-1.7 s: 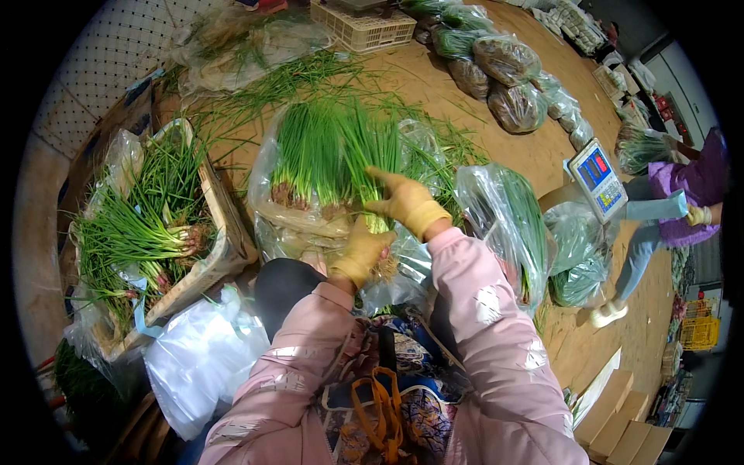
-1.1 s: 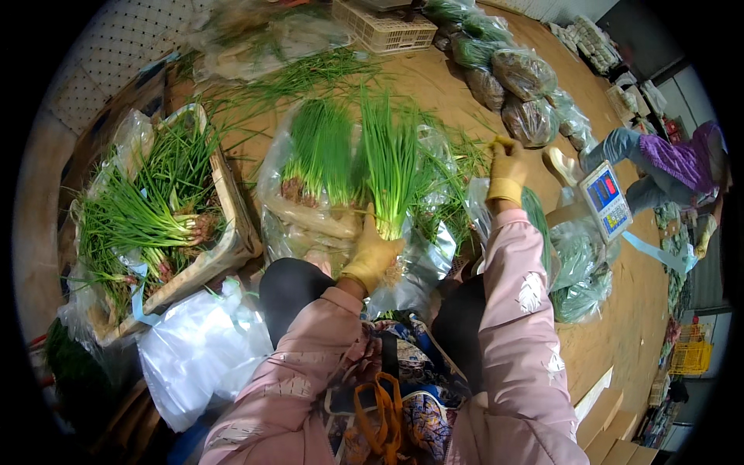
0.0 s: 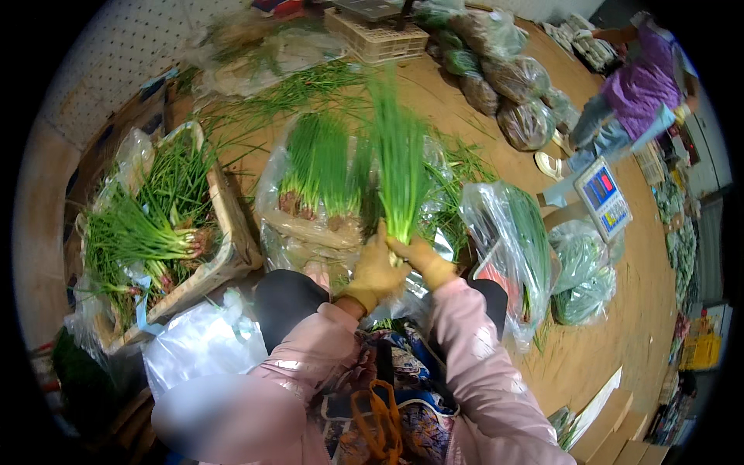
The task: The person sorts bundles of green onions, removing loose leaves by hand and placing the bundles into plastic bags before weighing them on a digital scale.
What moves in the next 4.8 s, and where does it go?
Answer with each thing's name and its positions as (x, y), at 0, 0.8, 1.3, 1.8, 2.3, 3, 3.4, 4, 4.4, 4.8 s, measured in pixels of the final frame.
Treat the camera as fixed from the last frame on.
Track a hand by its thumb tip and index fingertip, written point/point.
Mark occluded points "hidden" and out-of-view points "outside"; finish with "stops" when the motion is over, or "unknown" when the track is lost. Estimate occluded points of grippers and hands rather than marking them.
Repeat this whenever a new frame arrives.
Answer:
bunch of green onions: (400, 169) (438, 152) (472, 217) (538, 265) hidden hidden hidden hidden hidden hidden
bunch of green onions: (338, 172) (338, 172) (338, 172) (338, 172) (339, 178) (367, 168) (404, 138) (426, 188) (388, 185) (405, 187)
clear plastic bag of green onions: (509, 253) (509, 253) (526, 224) (527, 257) (522, 252) stops
left hand: (404, 266)/(384, 223) (455, 229)/(462, 205) (514, 181)/(517, 180) (428, 216)/(430, 188) (336, 224)/(326, 225) (378, 191)/(383, 193) (403, 187)/(415, 189) (426, 269)/(421, 263) (405, 261)/(409, 250) (414, 267)/(409, 244)
right hand: (388, 242)/(391, 234) (465, 255)/(469, 224) (513, 280)/(516, 273) (542, 298)/(551, 288) (370, 211)/(373, 211) (376, 199)/(382, 201) (411, 184)/(419, 180) (426, 217)/(431, 223) (442, 212)/(435, 215) (432, 229)/(434, 234)

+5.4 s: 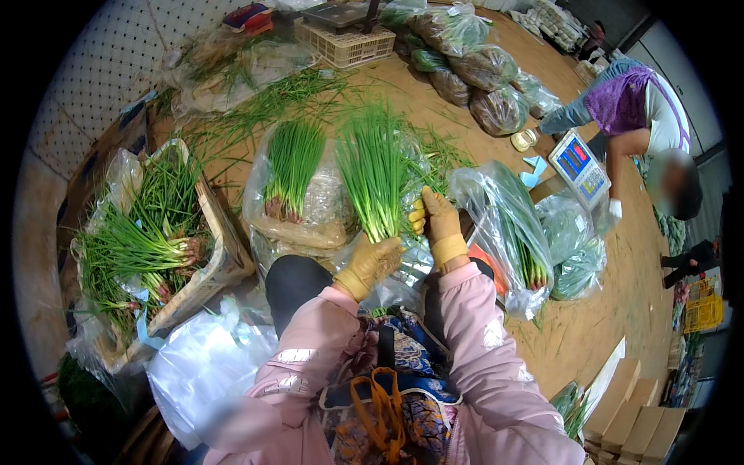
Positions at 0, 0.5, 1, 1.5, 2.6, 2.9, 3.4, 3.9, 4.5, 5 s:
bunch of green onions: (374, 180) (403, 186) (408, 188) (425, 186) (509, 233) hidden hidden hidden hidden hidden
bunch of green onions: (302, 169) (302, 169) (302, 169) (302, 169) (302, 169) (302, 169) (302, 169) (297, 168) (302, 176) (346, 163)
left hand: (401, 241)/(399, 227) (385, 227)/(383, 217) (389, 232)/(388, 220) (408, 249)/(408, 234) (500, 135)/(504, 123) (490, 162)/(494, 139) (312, 220)/(305, 207) (291, 222)/(286, 223) (313, 216)/(302, 223) (349, 204)/(338, 197)
right hand: (419, 194)/(414, 202) (418, 227)/(401, 228) (427, 222)/(409, 212) (407, 227)/(401, 229) (500, 271)/(508, 264) (499, 266)/(512, 259) (452, 236)/(459, 212) (382, 252)/(375, 234) (372, 258)/(364, 244) (372, 207)/(372, 203)

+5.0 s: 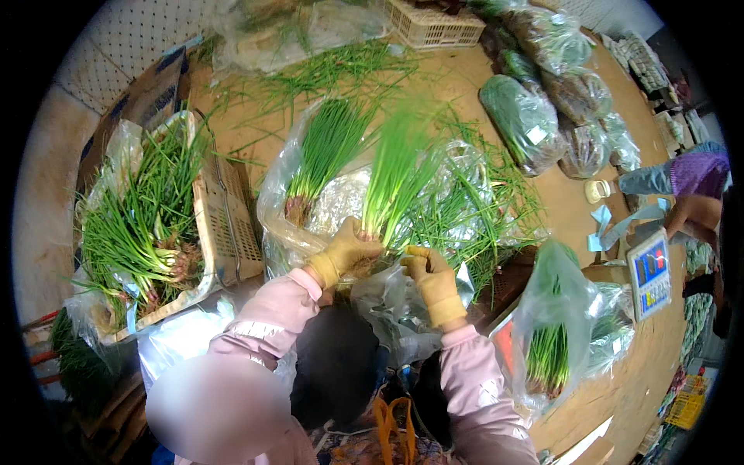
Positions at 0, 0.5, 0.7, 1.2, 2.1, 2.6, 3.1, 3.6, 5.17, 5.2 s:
bunch of green onions: (393, 180) (478, 172) (434, 205) (435, 203) (419, 219) (398, 215) (416, 209) (388, 239) (455, 217) (454, 218)
left hand: (381, 244)/(371, 228) (433, 301)/(406, 269) (409, 320)/(403, 299) (398, 332)/(397, 315) (399, 338)/(409, 321) (375, 332)/(384, 308) (395, 327)/(404, 304) (406, 325)/(409, 331) (417, 351)/(420, 328) (416, 351)/(420, 327)
right hand: (408, 259)/(410, 249) (433, 250)/(439, 257) (436, 302)/(437, 301) (423, 288)/(429, 290) (442, 311)/(436, 297) (474, 289)/(473, 292) (402, 314)/(409, 294) (403, 346)/(415, 322) (519, 163)/(509, 132) (515, 162)/(504, 134)

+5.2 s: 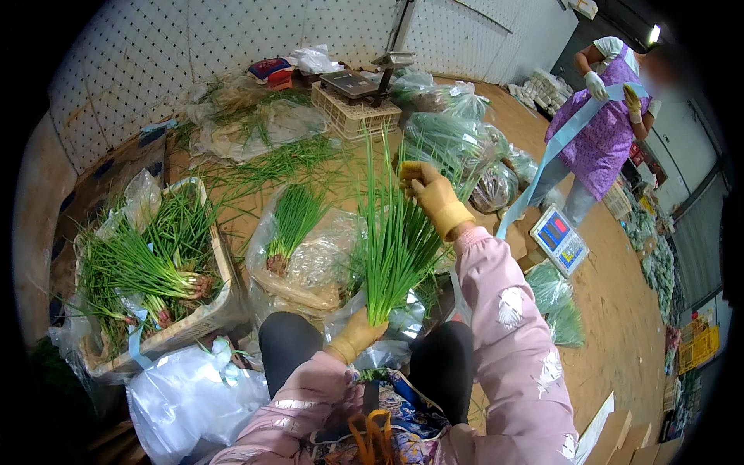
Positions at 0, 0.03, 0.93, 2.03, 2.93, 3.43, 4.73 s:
bunch of green onions: (393, 244) (392, 245) (378, 252) (374, 254) (374, 262) (325, 245) (444, 240)
clear plastic bag of green onions: (462, 296) (462, 296) (462, 296) (462, 296) (462, 296) (462, 296) (480, 295)
left hand: (388, 325)/(386, 310) (387, 325)/(385, 309) (385, 322)/(382, 319) (370, 314)/(370, 302) (356, 317)/(352, 298) (313, 281)/(317, 284) (457, 233)/(458, 227)
right hand: (413, 182)/(406, 170) (412, 184)/(405, 173) (396, 219)/(398, 221) (383, 221)/(387, 220) (389, 223)/(399, 222) (457, 173)/(462, 172) (460, 298)/(481, 266)

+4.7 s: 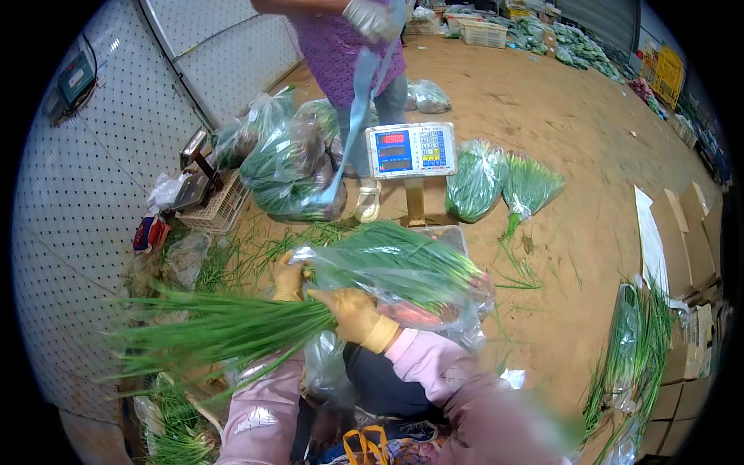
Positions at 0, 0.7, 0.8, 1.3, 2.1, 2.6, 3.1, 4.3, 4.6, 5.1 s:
bunch of green onions: (238, 325) (393, 272) (393, 272) hidden hidden hidden hidden hidden hidden hidden
clear plastic bag of green onions: (393, 270) (393, 268) (394, 269) (393, 272) (411, 280) (394, 282) (405, 286) (417, 295) stops
left hand: (303, 260)/(300, 254) (311, 284)/(294, 265) (311, 288)/(292, 269) (302, 252)/(315, 251) (456, 323)/(458, 314) (454, 319)/(465, 292) (443, 299)/(448, 294) (276, 321)/(279, 316) (259, 370)/(258, 371) (263, 368)/(255, 375)
right hand: (333, 323)/(313, 290) (454, 323)/(453, 309) (463, 320)/(465, 307) (485, 297)/(499, 275) (487, 296)/(468, 295) (453, 286)/(438, 281) (473, 288)/(467, 281) (452, 342)/(448, 332) (346, 365)/(336, 359) (333, 381)/(328, 377)

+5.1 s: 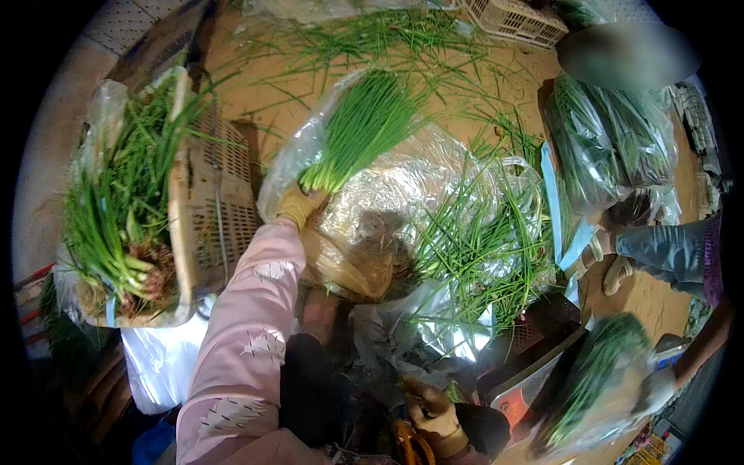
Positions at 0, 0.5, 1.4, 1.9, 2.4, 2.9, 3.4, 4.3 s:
bunch of green onions: (358, 134) (384, 161) (411, 167) stops
dirty clear plastic sheet: (358, 209) (345, 209) (334, 207) (325, 382) stops
empty clear plastic bag: (395, 337) (395, 337) (401, 344) (468, 375) (393, 377) (350, 431) (382, 432) (425, 450)
left hand: (330, 194)/(308, 178) (363, 219)/(352, 190) (281, 209)/(275, 194) (426, 421)/(426, 379) (360, 410)/(391, 403) (317, 451)/(343, 442) (325, 453)/(337, 449) outside
right hand: (409, 397)/(409, 380) (405, 366)/(426, 343) (400, 365)/(404, 365) (495, 400)/(494, 386) outside/(518, 449) outside/(440, 452) outside/(432, 464) (458, 460)/(448, 452)

